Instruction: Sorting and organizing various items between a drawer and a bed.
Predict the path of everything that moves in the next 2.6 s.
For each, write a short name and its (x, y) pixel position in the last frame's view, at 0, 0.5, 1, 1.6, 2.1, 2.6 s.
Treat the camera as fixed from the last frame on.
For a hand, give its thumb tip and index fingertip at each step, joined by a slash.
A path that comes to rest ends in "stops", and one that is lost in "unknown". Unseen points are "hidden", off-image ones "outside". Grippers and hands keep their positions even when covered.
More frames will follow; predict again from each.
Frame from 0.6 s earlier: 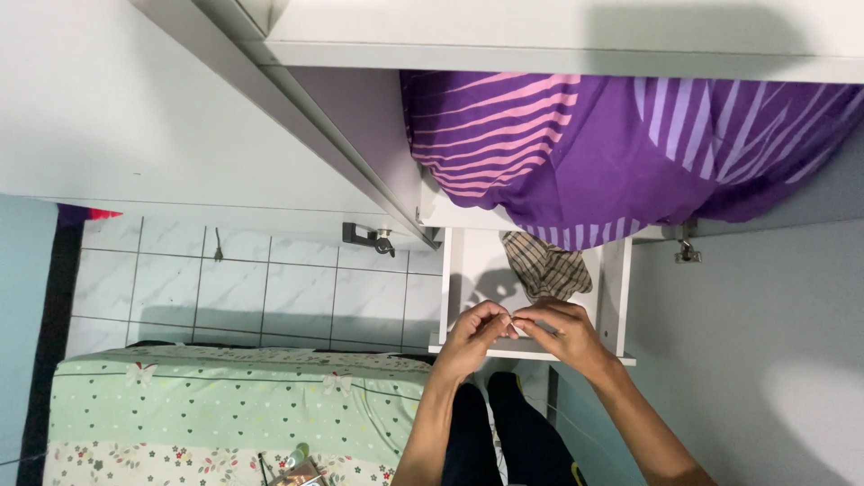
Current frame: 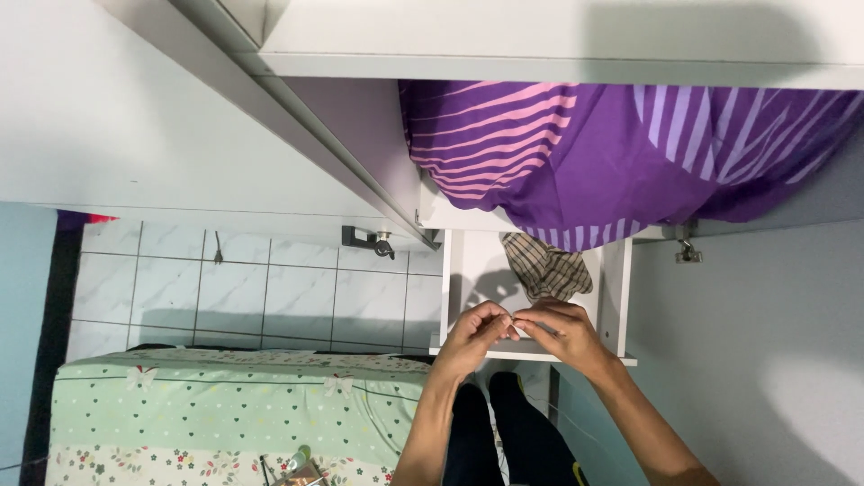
small thin white item: (514, 325) (514, 327) (511, 321) (383, 352) hidden hidden
left hand: (512, 320)/(514, 329) (512, 318)/(513, 328) (509, 314)/(511, 322) (374, 355)/(379, 358) outside/(306, 484) outside/(319, 485)
right hand: (520, 319)/(511, 315) (520, 319)/(509, 313) (516, 317)/(510, 304) (391, 350)/(382, 349) (312, 474)/(314, 475) (301, 485)/(311, 481)

